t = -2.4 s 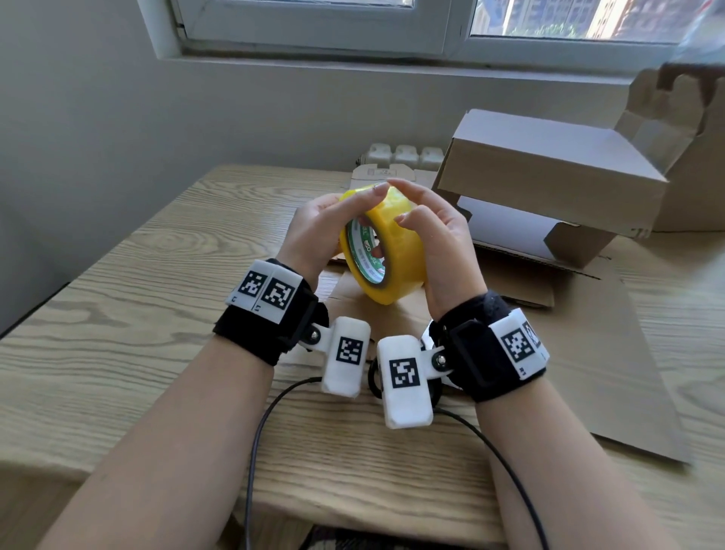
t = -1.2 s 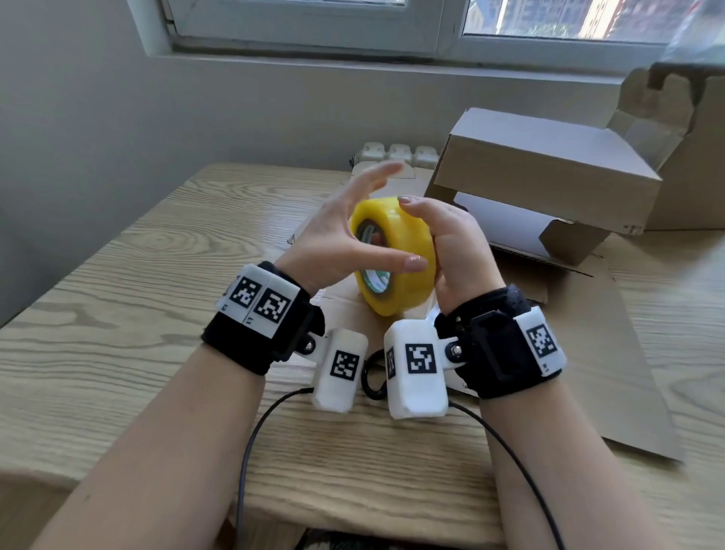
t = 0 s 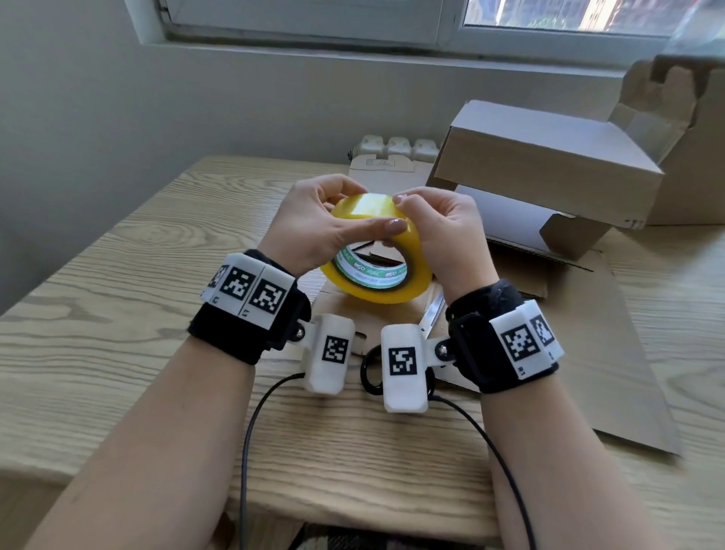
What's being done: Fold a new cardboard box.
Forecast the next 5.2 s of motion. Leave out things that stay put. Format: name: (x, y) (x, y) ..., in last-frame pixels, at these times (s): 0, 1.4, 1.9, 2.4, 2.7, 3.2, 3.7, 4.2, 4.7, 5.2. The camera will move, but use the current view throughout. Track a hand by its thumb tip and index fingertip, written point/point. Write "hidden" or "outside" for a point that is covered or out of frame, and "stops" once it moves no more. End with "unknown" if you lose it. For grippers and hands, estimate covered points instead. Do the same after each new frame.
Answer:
yellow roll of packing tape: (376, 248) (381, 249) (376, 237) (371, 215) (364, 210) (368, 238) (366, 239) (363, 239) stops
left hand: (404, 225)/(376, 204) (421, 206)/(387, 218) (417, 218)/(382, 208) (409, 219)/(377, 192) (406, 217)/(372, 187) (409, 230)/(382, 212) (405, 222)/(379, 210) (402, 223)/(376, 209) (400, 221)/(375, 209) (397, 217)/(372, 207)
right hand: (396, 197)/(380, 212) (406, 193)/(405, 208) (404, 197)/(401, 201) (403, 184)/(408, 190) (399, 187)/(415, 205) (407, 212)/(401, 213) (405, 215)/(398, 214) (398, 212)/(395, 215) stops

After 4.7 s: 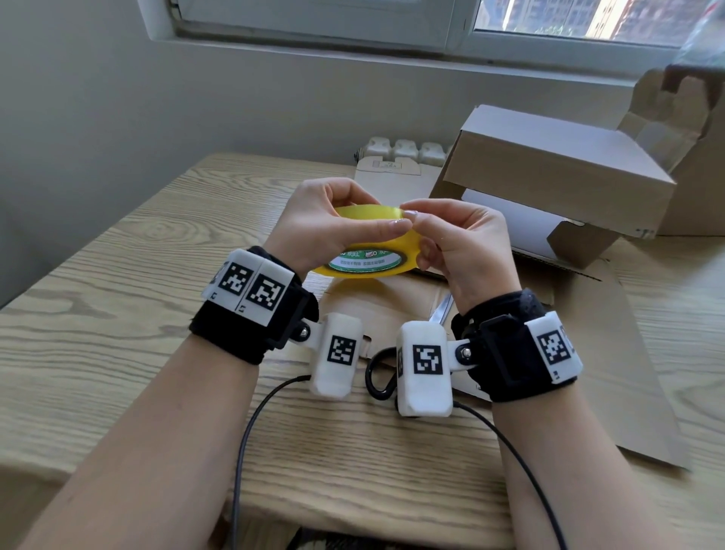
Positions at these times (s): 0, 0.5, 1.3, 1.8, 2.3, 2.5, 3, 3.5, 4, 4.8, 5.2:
yellow roll of packing tape: (367, 240) (366, 240) (367, 240) (370, 217) (368, 218) (369, 218) (378, 213) (373, 258) stops
left hand: (411, 223)/(384, 210) (407, 220)/(381, 209) (412, 223)/(384, 208) (427, 230)/(384, 195) (432, 231)/(386, 192) (435, 232)/(388, 192) (434, 223)/(390, 192) (403, 203)/(386, 217) (396, 197)/(378, 215) (406, 200)/(377, 218) (412, 198)/(385, 221)
right hand: (408, 216)/(402, 215) (411, 212)/(403, 212) (418, 210)/(409, 207) (411, 199)/(414, 220) (412, 205)/(408, 225) (416, 207)/(410, 227) (431, 189)/(427, 209) (412, 215)/(401, 213) (405, 219)/(397, 209) (418, 217)/(405, 219) (414, 215)/(412, 225)

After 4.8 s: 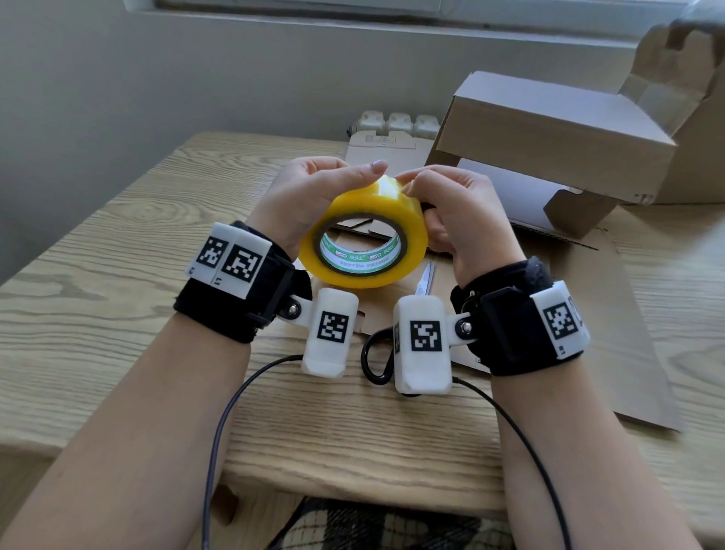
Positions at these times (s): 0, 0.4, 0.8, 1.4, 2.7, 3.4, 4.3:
yellow roll of packing tape: (362, 234) (365, 234) (365, 234) (364, 235) (368, 200) stops
left hand: (396, 169)/(367, 189) (402, 166)/(375, 192) (391, 168)/(378, 196) (397, 167)/(375, 199) (409, 190)/(387, 189) (404, 192)/(383, 189) (407, 182)/(383, 187)
right hand: (409, 187)/(395, 189) (405, 185)/(403, 195) (409, 187)/(402, 191) (408, 186)/(403, 192) (423, 168)/(421, 190) (409, 163)/(412, 180) (421, 168)/(420, 184)

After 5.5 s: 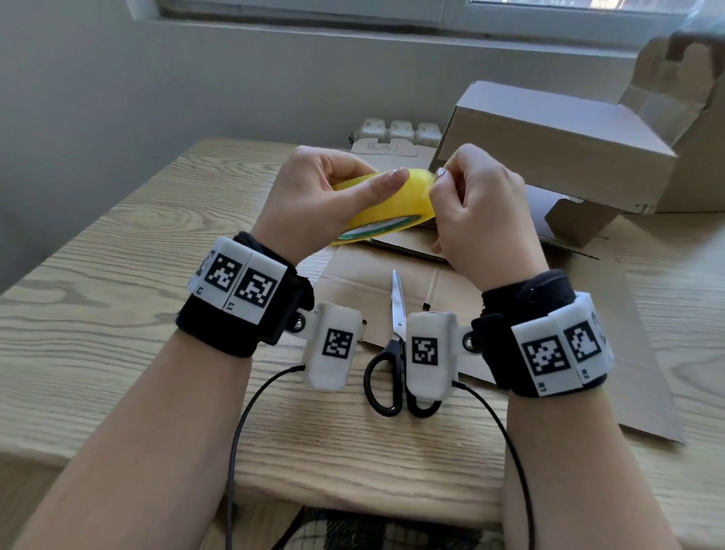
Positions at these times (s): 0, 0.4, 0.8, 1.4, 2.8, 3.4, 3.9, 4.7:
yellow roll of packing tape: (378, 208) (379, 204) (380, 204) (373, 212) (320, 229) (301, 225) (275, 218) (303, 227)
strip of clear tape: hidden hidden hidden hidden (390, 204) (390, 218) (432, 249) (473, 258)
left hand: (403, 168)/(389, 190) (409, 172)/(390, 191) (417, 177)/(395, 192) (391, 165)/(379, 194) (346, 157)/(344, 183) (307, 135)/(290, 166) (250, 138)/(263, 142) (340, 170)/(303, 176)
right hand: (445, 170)/(446, 194) (438, 161)/(435, 191) (434, 153)/(429, 190) (441, 176)/(440, 194) (432, 200)/(446, 184) (453, 221)/(462, 209) (540, 251)/(558, 241) (611, 270)/(634, 264)

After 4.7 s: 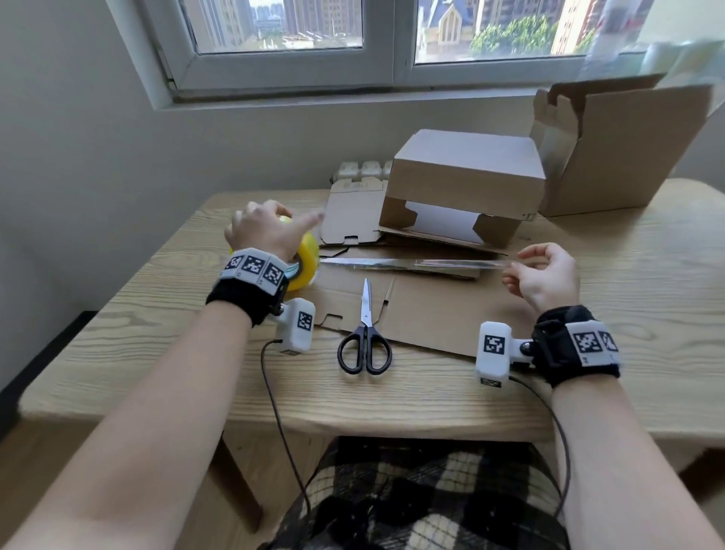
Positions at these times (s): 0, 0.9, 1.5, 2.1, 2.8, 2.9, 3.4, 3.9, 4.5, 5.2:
yellow roll of packing tape: (292, 255) (303, 249) (305, 249) (306, 254) (305, 251) stops
black-handled scissors: (366, 329) (366, 329) (366, 329) (360, 335) (342, 325) (343, 323) (332, 317) (329, 298) (340, 289) (338, 286)
strip of clear tape: (412, 264) (442, 272) (426, 295) (428, 306) (419, 304) (420, 303) (420, 303) (420, 302) (408, 298) (411, 297)
left hand: (313, 214)/(290, 220) (321, 207)/(309, 218) (324, 206)/(311, 216) (321, 207)/(309, 216) (319, 207)/(307, 216) (318, 207)/(306, 216) (315, 204)/(304, 216) stops
right hand: (512, 263)/(521, 257) (563, 271)/(567, 270) (500, 246)/(499, 239) (357, 348)/(368, 331) (329, 342)/(333, 324) (326, 346)/(339, 318) (314, 317)/(344, 311) (318, 281)/(317, 317) (327, 289)/(333, 290) (332, 280)/(326, 299)

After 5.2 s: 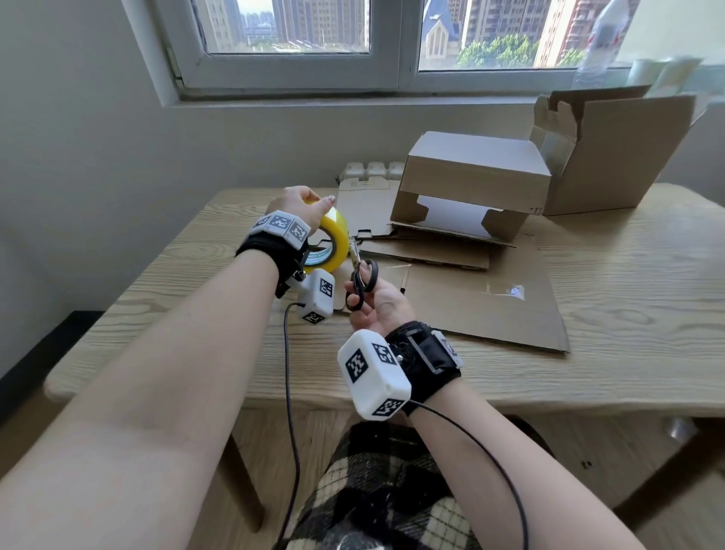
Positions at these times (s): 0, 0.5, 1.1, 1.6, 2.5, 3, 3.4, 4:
yellow roll of packing tape: (322, 239) (321, 241) (323, 241) (319, 239) (314, 242) (314, 244) (309, 242) (299, 250)
black-handled scissors: (359, 273) (352, 273) (369, 264) (372, 264) (339, 293) stops
strip of clear tape: (438, 278) (437, 277) (439, 279) (439, 279) (439, 279) (436, 280) (430, 275) (432, 236)
left hand: (333, 194)/(320, 206) (330, 194)/(317, 206) (335, 197)/(321, 208) (352, 219)/(315, 209) (348, 246)/(344, 229) (338, 240)/(354, 239) (338, 242)/(352, 241) (334, 250)/(316, 239)
right hand: (356, 266)/(351, 284) (342, 262)/(336, 281) (360, 252)/(354, 279) (371, 251)/(364, 272) (359, 287)/(350, 284) (509, 282)/(508, 282) (496, 271)/(496, 273) (525, 225)/(535, 208)

